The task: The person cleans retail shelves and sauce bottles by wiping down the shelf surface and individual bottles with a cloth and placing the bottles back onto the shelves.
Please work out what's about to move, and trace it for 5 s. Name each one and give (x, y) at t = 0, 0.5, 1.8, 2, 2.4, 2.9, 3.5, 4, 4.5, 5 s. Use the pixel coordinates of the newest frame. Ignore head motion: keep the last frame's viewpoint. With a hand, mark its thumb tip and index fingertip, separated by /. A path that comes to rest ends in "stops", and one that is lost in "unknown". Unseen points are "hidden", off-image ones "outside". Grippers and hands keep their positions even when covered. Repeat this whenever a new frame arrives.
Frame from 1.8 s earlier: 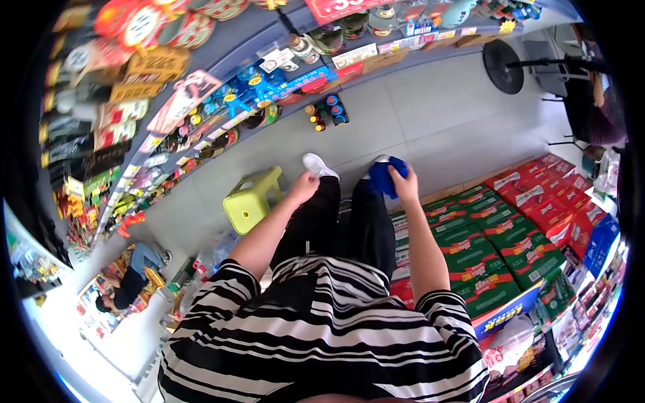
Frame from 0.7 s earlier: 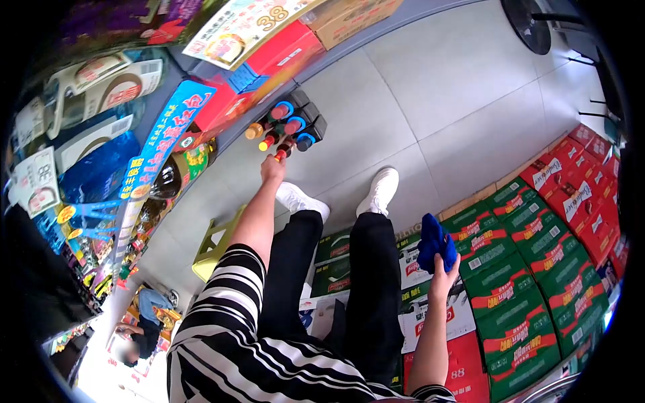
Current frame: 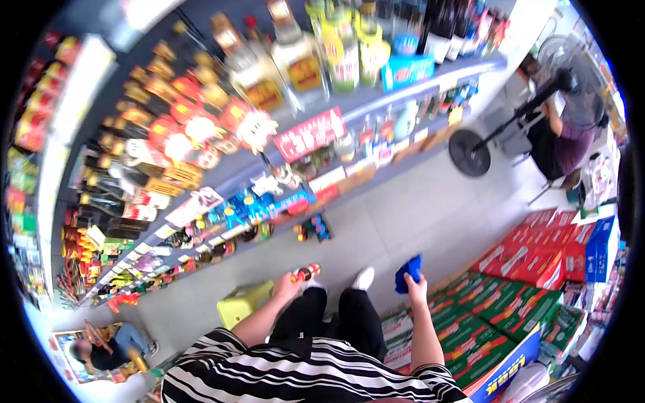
blue cleaning cloth: (407, 274) (451, 255) (305, 352) (286, 337) (238, 327) (218, 324) (201, 338) (219, 321) (204, 332) (204, 336)
sauce bottle with red and yellow label: (306, 273) (319, 286) (292, 338) (309, 313) (245, 314) (213, 315) (204, 333) (215, 351) (200, 335) (203, 367)
left hand: (302, 278)/(295, 281) (316, 291)/(302, 283) (286, 358)/(270, 346) (245, 320)/(250, 316) (228, 351)/(237, 314) (210, 347)/(216, 319) (212, 356)/(195, 323) (188, 349)/(226, 365) (212, 354)/(192, 324) (178, 358)/(211, 384)
right hand: (406, 275)/(407, 274) (457, 257)/(457, 258) (276, 347)/(283, 331) (299, 319)/(297, 295) (246, 318)/(229, 280) (206, 316)/(211, 282) (179, 322)/(187, 302) (193, 308)/(203, 266) (179, 309)/(184, 300) (179, 305)/(166, 291)

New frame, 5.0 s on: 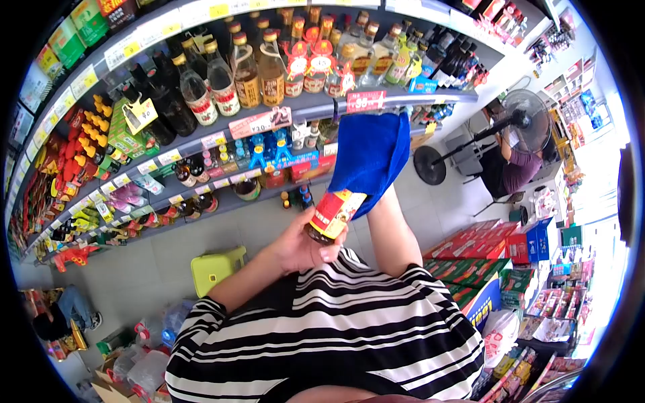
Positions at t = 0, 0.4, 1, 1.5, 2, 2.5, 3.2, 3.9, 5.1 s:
blue cleaning cloth: (371, 156) (329, 159) (291, 169) (285, 164) (276, 164) (258, 196) (368, 139) (396, 152) (416, 158)
sauce bottle with red and yellow label: (341, 204) (310, 177) (277, 183) (262, 217) (250, 190) (260, 168) (352, 181) (378, 138) (401, 175)
left hand: (308, 202)/(345, 223) (296, 201)/(309, 196) (276, 220)/(269, 188) (231, 220)/(273, 242) (238, 218)/(244, 204) (258, 216)/(255, 195) (321, 188)/(358, 205) (378, 135)/(364, 124) (403, 205)/(397, 206)
right hand: (389, 117)/(364, 116) (329, 131)/(329, 129) (298, 126)/(297, 120) (319, 110)/(292, 132) (277, 136)/(278, 131) (247, 181)/(253, 165) (384, 106)/(361, 111) (377, 170)/(376, 154) (424, 137)/(411, 141)

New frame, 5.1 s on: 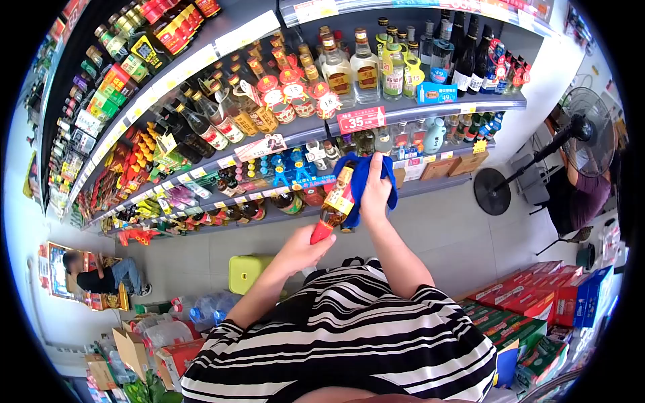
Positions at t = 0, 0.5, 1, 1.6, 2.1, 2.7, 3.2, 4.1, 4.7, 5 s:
blue cleaning cloth: (368, 184) (338, 200) (383, 190) (385, 201) (384, 195) (330, 183) (273, 169) (239, 169) (223, 197) (218, 191)
sauce bottle with red and yellow label: (337, 205) (335, 182) (360, 215) (361, 226) (361, 213) (320, 181) (268, 158) (218, 169) (203, 175) (197, 174)
left hand: (333, 238)/(330, 238) (336, 225)/(331, 214) (354, 255)/(349, 258) (338, 250)/(333, 257) (334, 232)/(329, 242) (305, 214)/(307, 227) (249, 183)/(256, 190) (201, 154)/(206, 153) (185, 160)/(190, 153) (188, 166)/(186, 156)
right hand: (377, 158)/(364, 164) (322, 195)/(321, 193) (389, 177)/(373, 164) (385, 165)/(375, 180) (394, 170)/(373, 179) (355, 142)/(319, 151) (261, 162)/(263, 161) (232, 172)/(231, 167) (215, 194)/(220, 184) (208, 198)/(214, 173)

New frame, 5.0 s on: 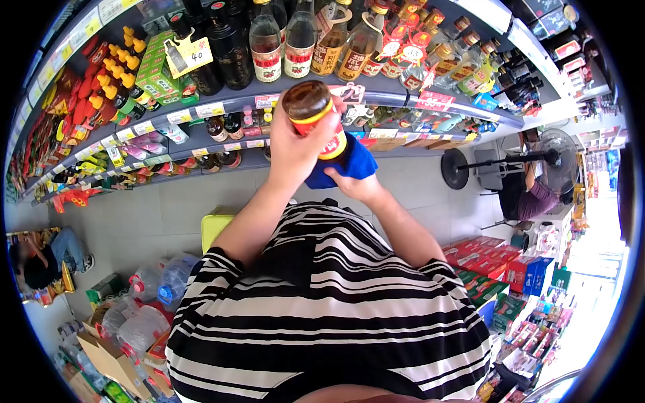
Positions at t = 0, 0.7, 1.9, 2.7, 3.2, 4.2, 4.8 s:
blue cleaning cloth: (348, 163) (336, 113) (384, 167) (496, 145) (497, 171) (497, 181) (518, 180)
sauce bottle with red and yellow label: (319, 129) (336, 134) (363, 133) (477, 172) (487, 167) (501, 173) (507, 172)
left hand: (336, 117)/(321, 94) (360, 160)/(334, 105) (368, 101)/(368, 96) (466, 200)/(463, 170) (481, 194)/(476, 167) (490, 205)/(497, 179) (489, 201)/(496, 175)
right hand: (319, 170)/(333, 131) (369, 117)/(339, 100) (367, 166)/(363, 148) (507, 125)/(495, 121) (495, 177)/(488, 163) (512, 186)/(489, 159) (516, 186)/(510, 159)

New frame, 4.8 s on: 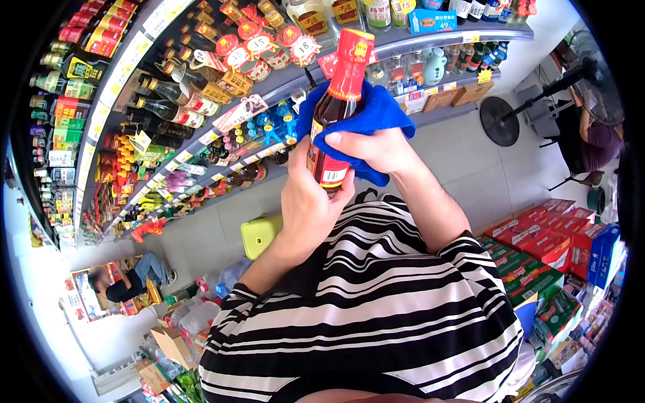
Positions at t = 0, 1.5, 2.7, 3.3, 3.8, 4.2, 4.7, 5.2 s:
blue cleaning cloth: (368, 123) (242, 45) outside outside outside outside outside outside
sauce bottle with red and yellow label: (338, 119) (132, 150) (94, 23) (84, 31) (90, 25) (92, 23) (100, 18) hidden
left hand: (352, 174)/(305, 137) (190, 182)/(194, 139) (206, 161)/(215, 157) (223, 188)/(230, 187) (231, 181)/(237, 181) (235, 183)/(241, 183) (247, 185)/(252, 186) (286, 236)/(283, 237)
right hand: (330, 141)/(320, 98) outside/(211, 12) unknown

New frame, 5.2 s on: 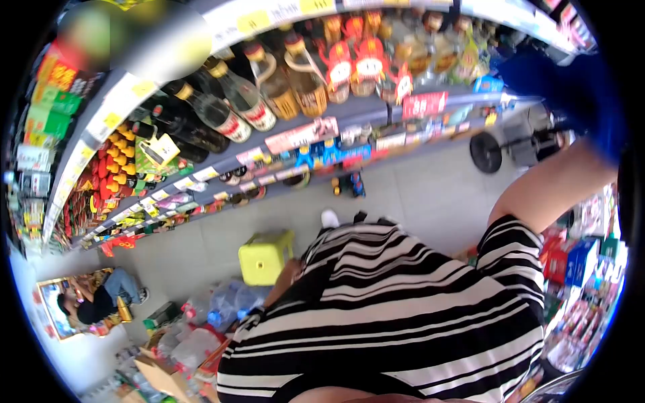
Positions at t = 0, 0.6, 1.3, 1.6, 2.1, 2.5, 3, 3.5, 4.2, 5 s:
blue cleaning cloth: (569, 91) (407, 269) (412, 249) (410, 254) (414, 247) (436, 225) (426, 242) (425, 252) (386, 234) (332, 227)
sauce bottle with red and yellow label: (337, 189) (337, 189) (337, 189) (339, 190) (340, 201) (380, 216) (421, 241) (438, 231) (416, 186) (362, 221)
left hand: (305, 263)/(301, 264) (327, 199)/(325, 201) (345, 196)/(335, 192) (340, 192)/(331, 190) (339, 202)/(332, 201) (376, 222)/(369, 216) (435, 249)/(423, 243) (450, 241)/(434, 239) (371, 241)/(367, 235) (303, 225)/(322, 216)

